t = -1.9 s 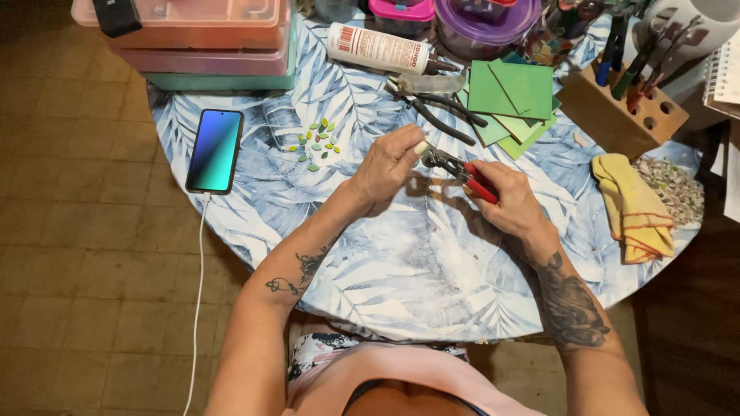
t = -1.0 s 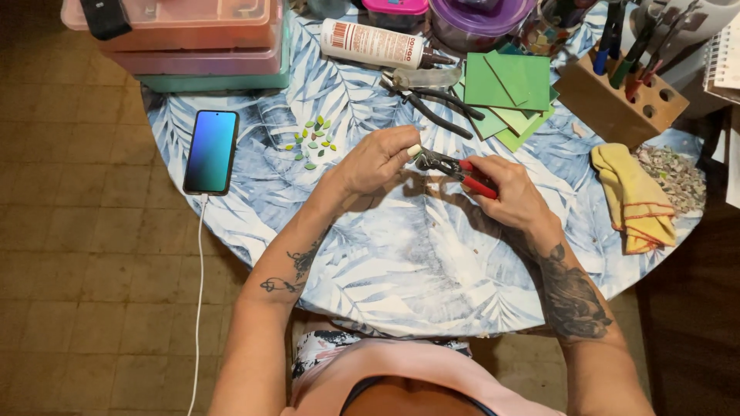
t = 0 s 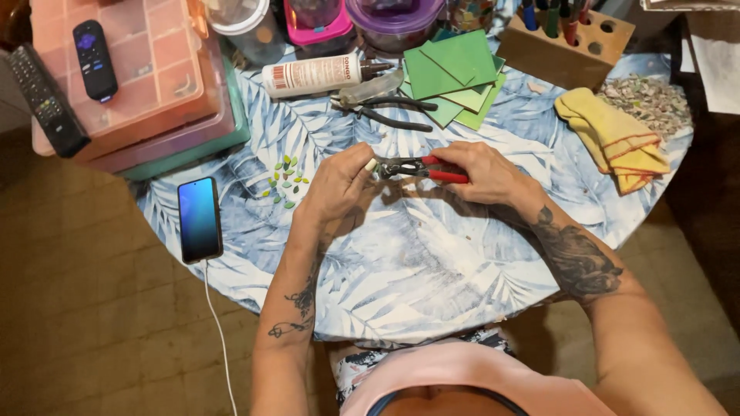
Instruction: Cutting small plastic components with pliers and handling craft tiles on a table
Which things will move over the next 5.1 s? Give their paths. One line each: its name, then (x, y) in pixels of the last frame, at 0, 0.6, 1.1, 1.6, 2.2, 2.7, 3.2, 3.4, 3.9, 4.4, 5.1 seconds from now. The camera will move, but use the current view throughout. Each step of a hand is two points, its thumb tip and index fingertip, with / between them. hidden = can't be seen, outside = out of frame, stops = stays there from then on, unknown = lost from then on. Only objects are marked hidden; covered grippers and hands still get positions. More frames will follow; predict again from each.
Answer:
left hand: (373, 163)/(369, 174) (373, 157)/(374, 163) (369, 153)/(375, 160) (371, 155)/(375, 163) (367, 167)/(373, 173) (357, 156)/(362, 162) (364, 176)/(368, 174) (365, 180)/(370, 180) (367, 156)/(372, 163) (366, 160)/(367, 169) (364, 158)/(366, 169)

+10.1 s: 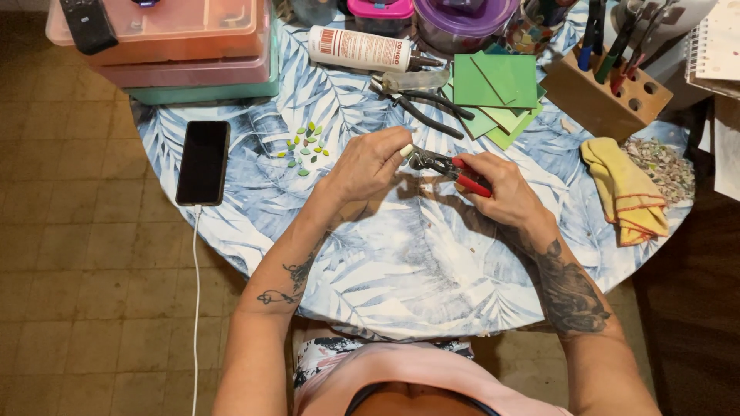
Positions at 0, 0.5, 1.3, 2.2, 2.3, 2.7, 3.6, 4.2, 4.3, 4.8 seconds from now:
right hand: (464, 197)/(456, 158) (463, 196)/(454, 160) (463, 196)/(454, 163) (460, 188)/(458, 161) (460, 190)/(457, 160) (462, 193)/(455, 161) (465, 191)/(461, 158) (467, 191)/(463, 161) (470, 187)/(467, 168) (465, 188)/(464, 156)

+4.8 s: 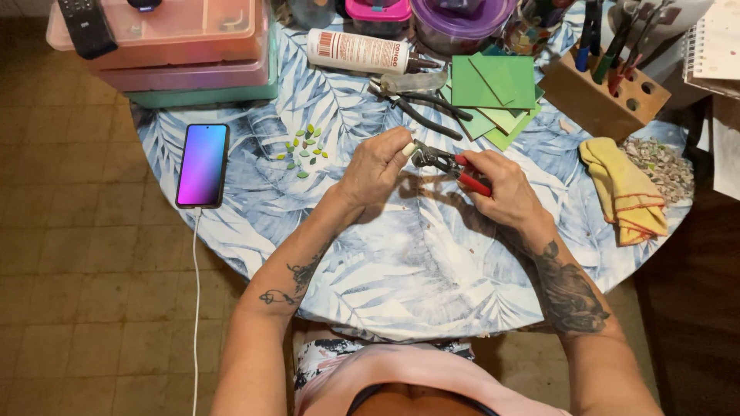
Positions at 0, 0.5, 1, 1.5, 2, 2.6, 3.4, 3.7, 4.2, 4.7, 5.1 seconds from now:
red-handled tile nippers: (453, 166) (453, 168) (452, 168) (452, 168) (452, 168) (452, 171) (491, 146) (484, 151) (485, 159) (475, 149) (454, 170)
small green tile piece: (415, 150) (416, 154) (413, 154) (415, 152) (413, 153) (412, 158) (444, 179) (444, 182) (446, 176) (426, 160) (414, 155)
left hand: (410, 146)/(404, 160) (412, 148)/(405, 161) (408, 150)/(404, 162) (410, 150)/(404, 161) (407, 148)/(407, 160) (405, 154)/(405, 164) (440, 182)/(440, 187) (438, 181)/(438, 189) (442, 166)/(446, 183) (421, 152)/(424, 163) (411, 146)/(408, 155)
right hand: (464, 190)/(463, 158) (464, 190)/(459, 162) (464, 191)/(459, 160) (464, 192)/(459, 160) (461, 189)/(459, 162) (465, 195)/(459, 172) (449, 188)/(459, 158) (447, 186)/(457, 164) (447, 186)/(457, 166) (459, 175)/(459, 164) (467, 194)/(461, 165)

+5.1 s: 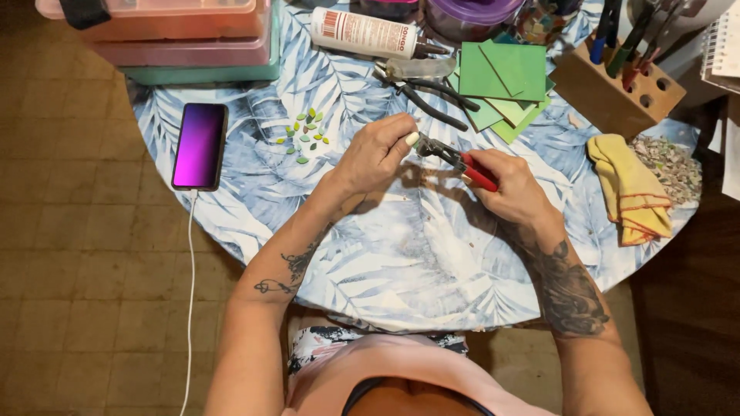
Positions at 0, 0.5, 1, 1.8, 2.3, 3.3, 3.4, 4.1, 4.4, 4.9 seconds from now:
left hand: (415, 134)/(412, 143) (413, 138)/(411, 146) (401, 126)/(404, 138) (410, 137)/(411, 147) stops

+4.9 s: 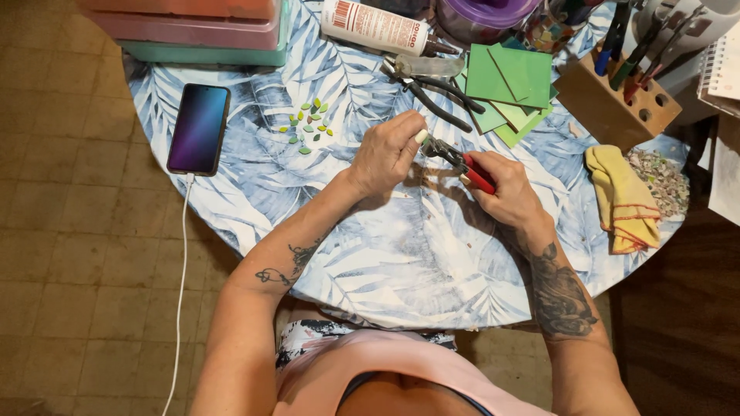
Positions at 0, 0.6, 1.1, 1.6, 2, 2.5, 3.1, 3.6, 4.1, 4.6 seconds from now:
red-handled tile nippers: (460, 163) (459, 166) (461, 164) (463, 160) (465, 161) (463, 161) (463, 160) (466, 161) (482, 138) (490, 134)
small green tile piece: (425, 141) (423, 148) (424, 144) (430, 139) (431, 140) (430, 139) (430, 140) (431, 141) (411, 117) (394, 97)
left hand: (421, 131)/(420, 139) (418, 140)/(425, 140) (416, 132)/(423, 139) (426, 134)/(424, 144) (426, 133)/(423, 145) (425, 131)/(423, 145) (426, 133)/(422, 146) (427, 135)/(422, 146) (397, 99)/(394, 107) (385, 96)/(399, 87)
right hand: (469, 188)/(463, 159) (469, 188)/(464, 161) (473, 190)/(464, 160) (473, 186)/(469, 155) (474, 188)/(471, 154) (472, 189)/(470, 156) (476, 189)/(470, 158) (475, 185)/(470, 164) (480, 174)/(477, 152) (479, 160)/(478, 155)

